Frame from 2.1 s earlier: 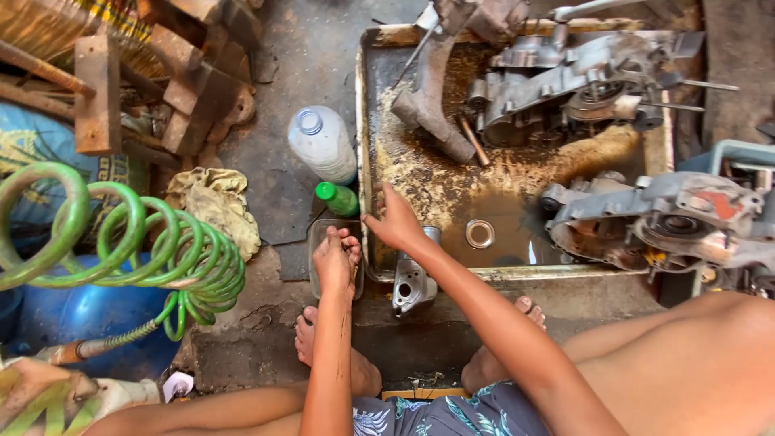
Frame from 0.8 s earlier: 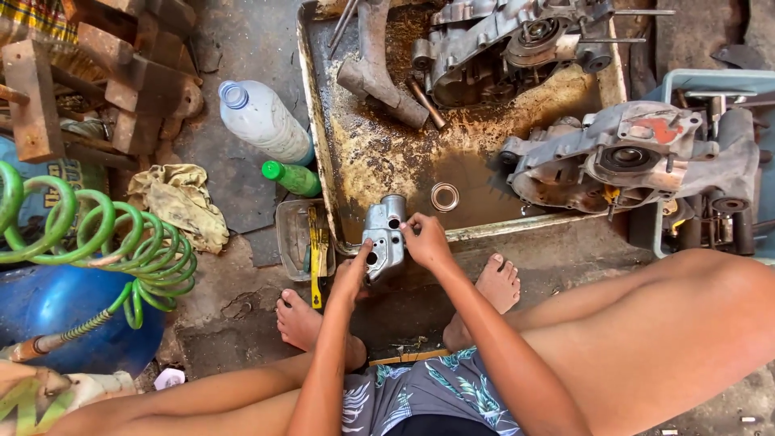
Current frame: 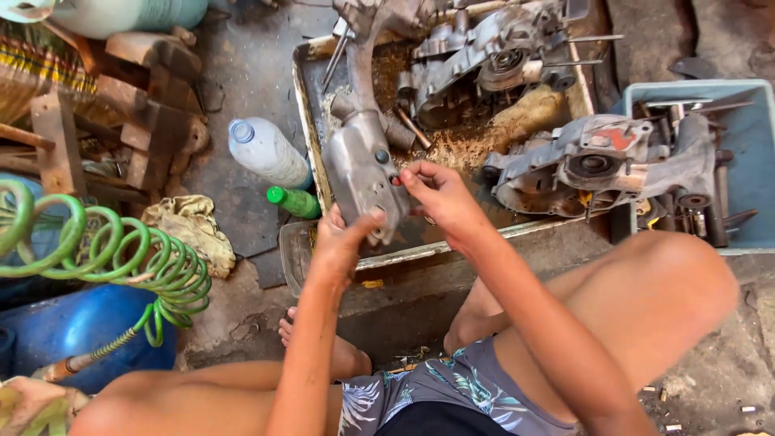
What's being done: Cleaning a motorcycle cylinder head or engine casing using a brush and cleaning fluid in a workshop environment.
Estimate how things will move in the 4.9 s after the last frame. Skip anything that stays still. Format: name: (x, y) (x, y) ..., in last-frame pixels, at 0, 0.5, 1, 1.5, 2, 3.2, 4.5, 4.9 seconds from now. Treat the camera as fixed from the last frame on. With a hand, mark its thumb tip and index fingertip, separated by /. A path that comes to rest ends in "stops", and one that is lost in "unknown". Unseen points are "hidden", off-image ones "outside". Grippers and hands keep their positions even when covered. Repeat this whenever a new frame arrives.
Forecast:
silver cast metal housing with round port: (363, 179) (338, 157) (318, 141) (334, 122) (339, 132) (338, 196) (317, 179) (310, 176)
left hand: (384, 210)/(365, 209) (315, 152)/(335, 157) (334, 155)/(333, 149) (371, 202)/(357, 174) (362, 212)/(363, 196) (312, 198)/(358, 202) (307, 178)/(331, 183) (303, 175)/(326, 178)
right hand: (400, 170)/(397, 181) (375, 162)/(378, 170) (406, 121)/(398, 117) (387, 106)/(388, 126) (342, 183)/(361, 121) (384, 218)/(362, 178) (359, 200)/(350, 198) (349, 199)/(346, 202)

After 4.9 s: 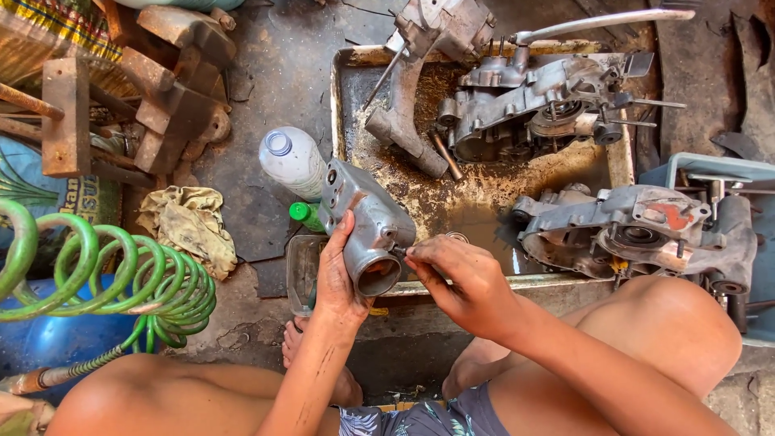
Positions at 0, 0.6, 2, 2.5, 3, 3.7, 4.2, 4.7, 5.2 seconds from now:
silver cast metal housing with round port: (366, 224) (347, 217) (335, 207) (347, 209) (343, 209) (342, 208) (342, 208) (346, 209) (351, 209)
small dark threaded bolt: (401, 252) (400, 254) (390, 240) (396, 238) (389, 244) (390, 244) (387, 243) (392, 238) (392, 231)
left hand: (348, 214)/(364, 215) (339, 210)/(333, 210) (332, 204)/(323, 198) (338, 203)/(341, 200) (333, 202)/(334, 199) (334, 204)/(333, 199) (332, 204)/(333, 200) (331, 203)/(345, 199) (332, 199)/(352, 197)
right hand: (412, 259)/(409, 262) (402, 259)/(413, 262) (397, 240)/(420, 268) (395, 248)/(405, 260) (393, 245)/(416, 280) (396, 248)/(396, 246) (388, 245)/(408, 266) (392, 256)/(395, 231) (386, 239)/(403, 244)

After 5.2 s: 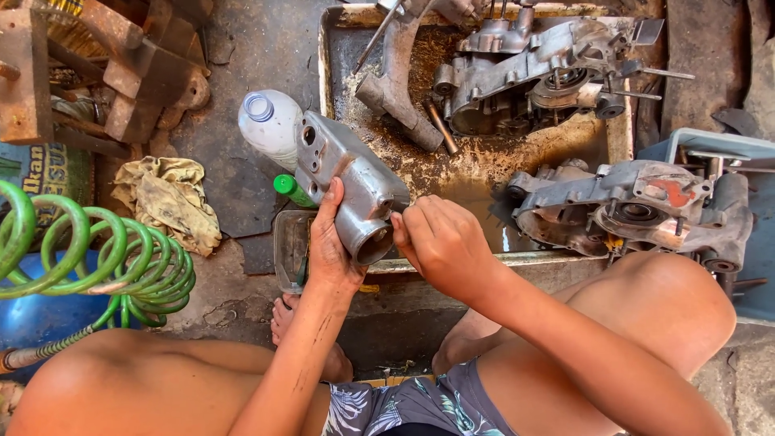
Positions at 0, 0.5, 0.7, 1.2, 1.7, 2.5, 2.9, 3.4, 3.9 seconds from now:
silver cast metal housing with round port: (352, 184) (352, 185) (351, 187) (359, 189) (360, 194) (362, 173) (350, 196) (373, 201) (376, 202)
left hand: (333, 173)/(353, 171) (332, 177)/(351, 175) (331, 177)/(350, 177) (338, 181)/(358, 181) (338, 187)/(359, 189) (349, 181)/(360, 183) (370, 183)/(361, 189) (370, 185)/(369, 193) (359, 183)/(367, 189)
right hand: (392, 216)/(409, 222) (402, 229)/(401, 210) (395, 219)/(397, 211) (376, 242)/(407, 205) (382, 210)/(400, 211) (412, 205)/(409, 200) (397, 212)/(391, 209) (412, 207)/(407, 204) (408, 239)/(406, 226)

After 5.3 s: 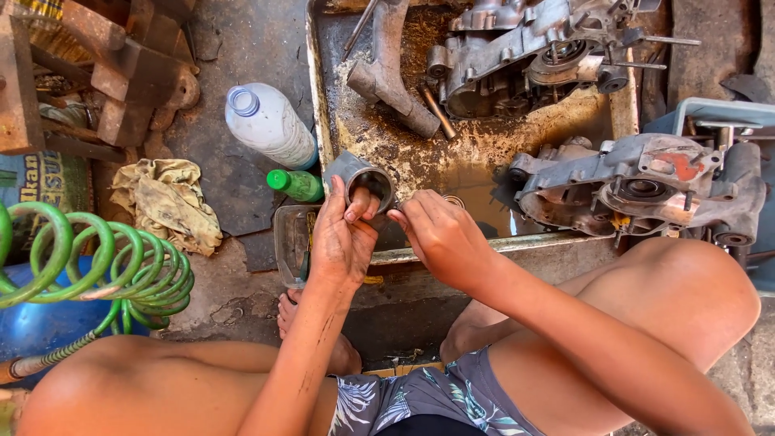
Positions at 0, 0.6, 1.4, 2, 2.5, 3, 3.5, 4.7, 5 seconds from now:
silver cast metal housing with round port: (358, 184) (359, 188) (353, 189) (361, 192) (354, 190) (362, 196) (371, 187) (393, 173) (408, 184)
left hand: (328, 175)/(346, 203) (327, 180)/(349, 185) (322, 183)/(341, 211) (320, 182)/(341, 217) (324, 185)/(347, 206) (318, 184)/(338, 219) (326, 176)/(341, 216) (326, 195)/(345, 189) (349, 192)/(357, 224)
right hand: (393, 211)/(405, 215) (387, 219)/(395, 216) (387, 221)/(395, 214) (366, 242)/(402, 218) (390, 224)/(395, 217) (374, 240)/(400, 218) (393, 222)/(404, 222) (478, 164)/(464, 172) (504, 148)/(489, 156)

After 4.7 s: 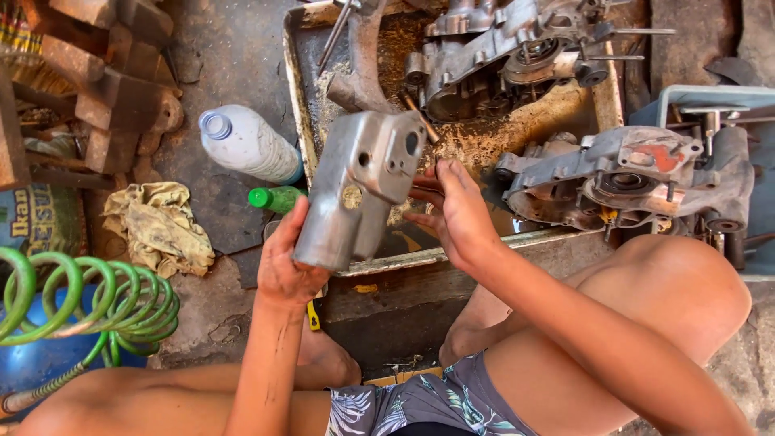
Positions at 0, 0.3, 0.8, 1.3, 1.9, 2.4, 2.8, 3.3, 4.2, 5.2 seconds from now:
silver cast metal housing with round port: (361, 184) (375, 193) (387, 217) (396, 230) (382, 246) (357, 262) (337, 249) (372, 254) (398, 287) (383, 249)
left hand: (296, 213)/(314, 204) (318, 207)/(327, 239) (327, 215)/(347, 231) (329, 217)/(359, 246) (338, 213)/(346, 254) (265, 209)/(304, 235) (262, 284)/(299, 237) (407, 318)/(385, 312) (442, 378)/(400, 347) (356, 223)/(338, 221)
right hand: (444, 167)/(432, 176) (470, 148)/(456, 157) (465, 143)/(453, 154) (455, 150)/(437, 162) (414, 175)/(401, 183) (392, 188)/(382, 201) (417, 186)/(406, 205) (401, 217)/(390, 221) (384, 251)/(383, 253) (387, 215)/(393, 209)

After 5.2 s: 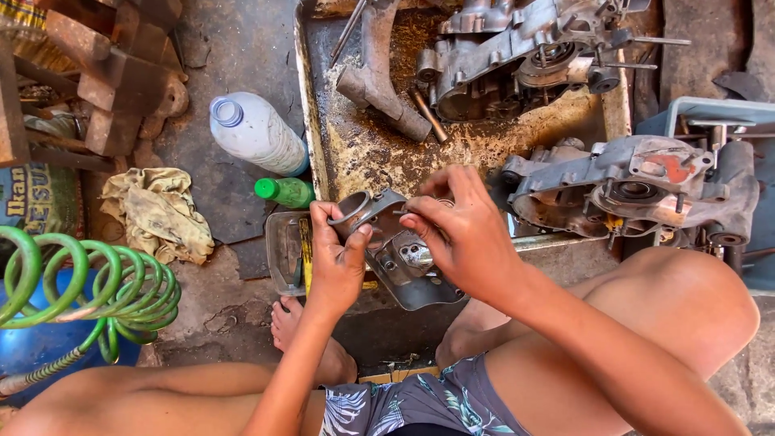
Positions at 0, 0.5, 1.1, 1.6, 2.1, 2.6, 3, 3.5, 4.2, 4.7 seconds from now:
silver cast metal housing with round port: (394, 248) (382, 236) (378, 228) (380, 229) (382, 230) (383, 229) (380, 229) (389, 249) (400, 258) (394, 265)
left hand: (367, 220)/(348, 217) (365, 224)/(345, 225) (378, 229)/(352, 229) (380, 231)/(357, 230) (371, 224)/(352, 225) (373, 225)/(351, 227) (395, 240)/(355, 244) (407, 277)/(359, 268) (408, 290)/(367, 263) (405, 283)/(359, 268)
right hand: (402, 215)/(409, 208) (389, 230)/(386, 217) (384, 224)/(394, 215) (382, 220)/(400, 227) (393, 225)/(391, 216) (391, 232)/(387, 216) (410, 227)/(414, 221) (433, 245)/(410, 224) (431, 242)/(422, 229) (422, 254)/(424, 242)

